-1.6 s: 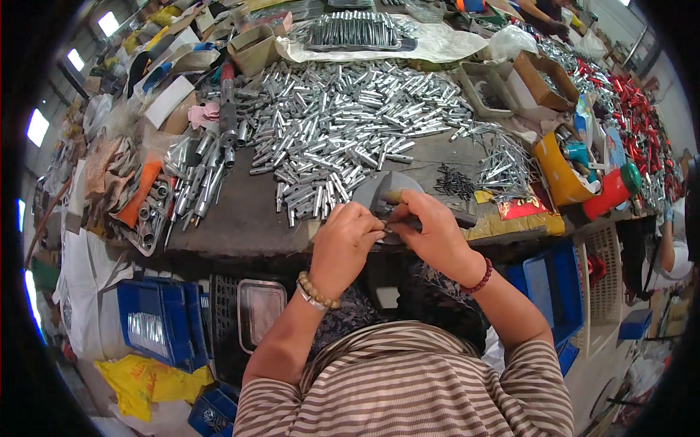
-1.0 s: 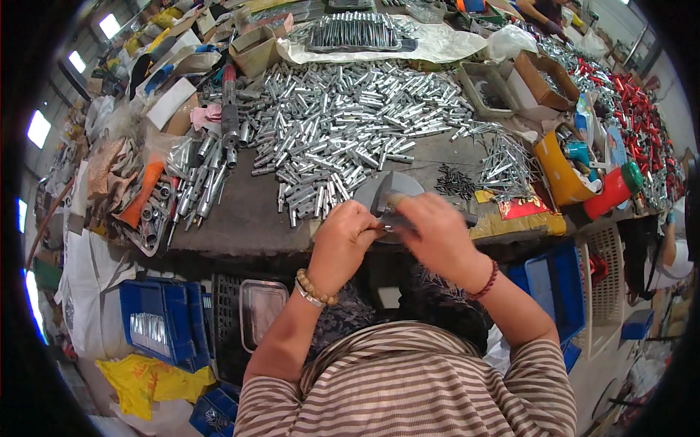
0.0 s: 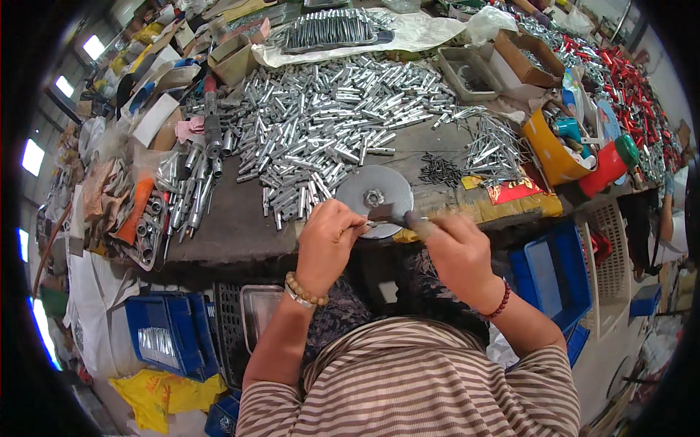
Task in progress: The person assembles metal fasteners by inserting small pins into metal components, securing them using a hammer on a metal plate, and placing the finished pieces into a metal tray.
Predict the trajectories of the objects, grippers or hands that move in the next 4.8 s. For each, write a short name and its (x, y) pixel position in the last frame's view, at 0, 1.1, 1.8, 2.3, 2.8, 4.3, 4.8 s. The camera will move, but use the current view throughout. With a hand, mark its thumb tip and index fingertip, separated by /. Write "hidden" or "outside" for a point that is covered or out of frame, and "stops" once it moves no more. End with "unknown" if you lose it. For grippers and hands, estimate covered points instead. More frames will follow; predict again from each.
dark-handled hammer: (407, 220) (396, 189) stops
silver socket with thin rod: (370, 223) (368, 239) (265, 300) (270, 291) (263, 301) hidden hidden
silver cylindrical socket: hidden hidden hidden hidden hidden (317, 222) (357, 221)
left hand: (358, 227)/(358, 222) (361, 246)/(345, 220) (271, 301)/(262, 299) (272, 292)/(263, 291) (267, 300)/(264, 297) (318, 227)/(319, 215) (359, 228)/(361, 217)
right hand: (431, 238)/(413, 222) (386, 275)/(390, 267) (410, 221)/(404, 205) (415, 222)/(411, 213) (411, 221)/(404, 211) (474, 174)/(476, 166) (478, 174)/(477, 165)

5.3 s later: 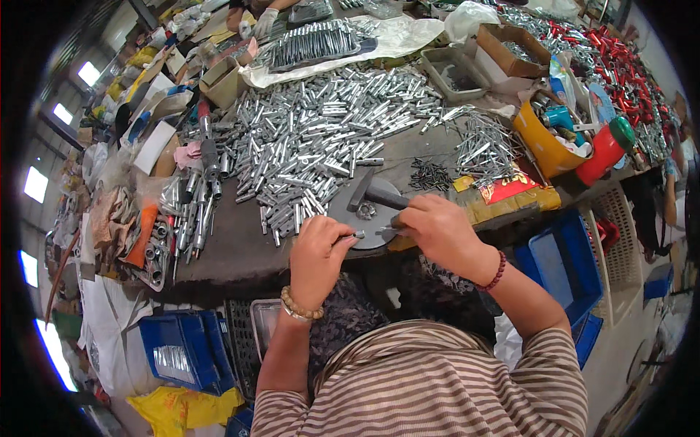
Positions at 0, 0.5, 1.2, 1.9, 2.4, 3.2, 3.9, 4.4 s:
dark-handled hammer: (387, 198) (387, 198) (387, 198) (387, 198) (387, 198) (387, 198) (389, 224) (395, 214)
right hand: (408, 229)/(406, 222) (391, 235)/(390, 228) (410, 210)/(409, 200) (426, 186)/(425, 182) (366, 231)/(349, 208) (388, 221)/(376, 202) (416, 241)/(392, 227) (418, 236)/(397, 222)

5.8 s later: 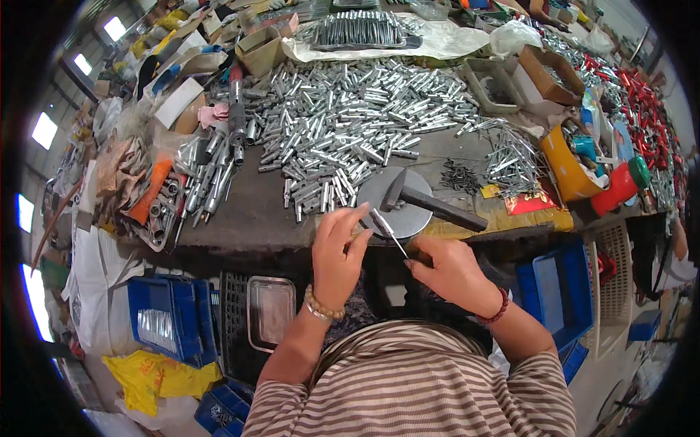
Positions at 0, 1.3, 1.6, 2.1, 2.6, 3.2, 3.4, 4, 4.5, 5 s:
silver cylindrical socket: (381, 221) (274, 294) hidden hidden hidden hidden hidden hidden hidden hidden
silver cylindrical socket: hidden hidden hidden hidden (296, 221) (378, 223) (379, 223) (383, 225) stops
thin metal rod: hidden hidden hidden hidden hidden (416, 223) (401, 223) (398, 226) (411, 226) (414, 225)
left hand: (370, 232)/(371, 211) (277, 292)/(271, 292) (261, 295)/(261, 295) (297, 229)/(279, 214) (287, 231)/(283, 214) (370, 230)/(372, 218) (373, 228)/(373, 218) (376, 230)/(376, 222) stops
right hand: (412, 262)/(418, 255) (428, 228)/(422, 208) (425, 228)/(419, 208) (406, 245)/(406, 240) (499, 197)/(502, 192) (442, 225)/(444, 221) (422, 228)/(423, 225) (415, 229)/(413, 228) (446, 188)/(447, 188) (445, 186)/(445, 183)

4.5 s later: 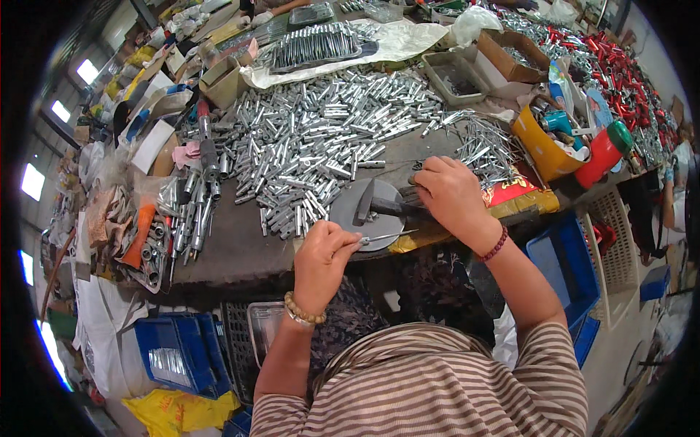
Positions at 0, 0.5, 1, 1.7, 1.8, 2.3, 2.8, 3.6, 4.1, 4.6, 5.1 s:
silver cylindrical socket: (360, 240) (363, 239) (365, 239) (365, 237) (365, 237) (365, 239) (365, 238) (360, 238) (331, 254) (278, 326) (276, 318)
thin metal rod: (389, 235) (392, 234) (383, 236) (388, 235) (389, 235) (393, 234) (388, 234) (380, 262) (353, 287) hidden hidden
left hand: (354, 247)/(355, 238) (356, 245)/(356, 238) (358, 246)/(356, 239) (356, 243)/(355, 238) (358, 243)/(354, 237) (357, 243)/(356, 235) (354, 244)/(355, 236) (351, 253)/(341, 231) (335, 271)/(313, 251) (281, 326)/(281, 327) (268, 315)/(274, 316)
right hand: (419, 191)/(420, 191) (419, 189)/(418, 186) (391, 220)/(386, 213) (375, 233)/(357, 212) (372, 235)/(351, 217) (421, 222)/(405, 203) (424, 240)/(402, 222) (391, 280)/(396, 268) (384, 283)/(380, 260) (406, 235)/(401, 209) (409, 233)/(405, 217)

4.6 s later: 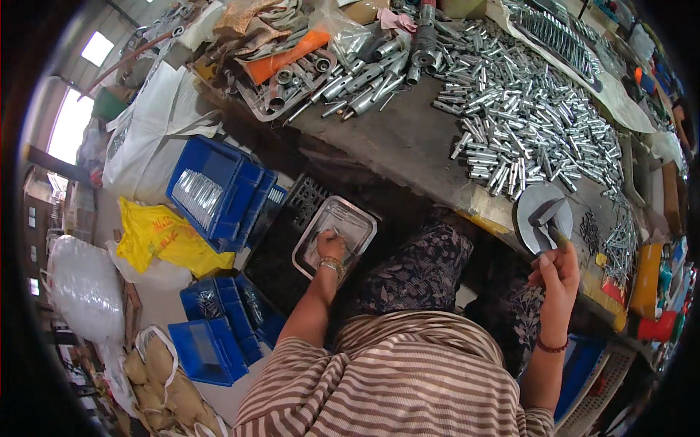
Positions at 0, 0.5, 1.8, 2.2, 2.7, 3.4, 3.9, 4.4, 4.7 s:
silver cylindrical socket: hidden hidden (495, 206) (514, 224) stops
left hand: (336, 232)/(335, 234) (331, 214)/(334, 218) (480, 199)/(485, 190) (501, 221)/(511, 215) (511, 228)/(512, 220) stops
right hand: (544, 256)/(551, 232) (547, 257)/(551, 242) (606, 257)/(608, 253) (599, 256)/(604, 251) (543, 253)/(548, 247) (540, 258)/(546, 253) (539, 257)/(542, 254) (542, 257)/(545, 251) (596, 261)/(601, 258)

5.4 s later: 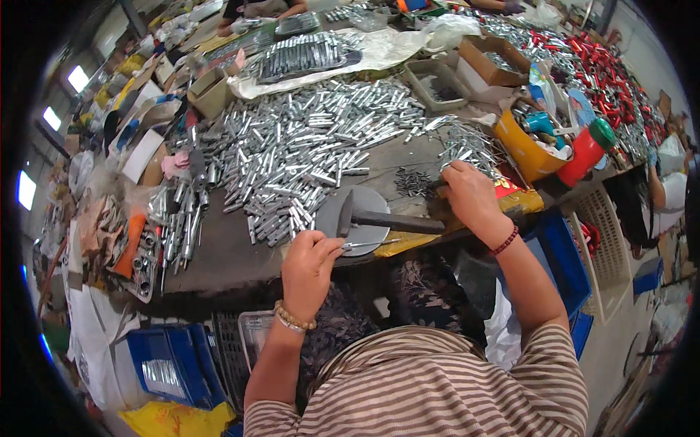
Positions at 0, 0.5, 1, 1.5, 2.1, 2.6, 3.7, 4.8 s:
silver cylindrical socket: (343, 247) (346, 246) (351, 243) (350, 244) (349, 244) (348, 243) (331, 259) hidden
thin metal rod: (374, 243) (377, 241) hidden hidden (375, 241) (373, 240) (351, 288) hidden
left hand: (338, 251)/(338, 242) (342, 253)/(341, 243) (342, 252)/(340, 243) (333, 251)/(335, 245) (341, 251)/(340, 241) (338, 251)/(339, 241) (335, 272)/(313, 250) (272, 324)/(261, 324)
right hand: (449, 188)/(446, 183) (403, 215)/(401, 209) (366, 239)/(362, 231) (365, 245)/(355, 239) (401, 226)/(390, 209) (400, 238)/(385, 224) (358, 305)/(358, 293) (388, 241)/(383, 229)

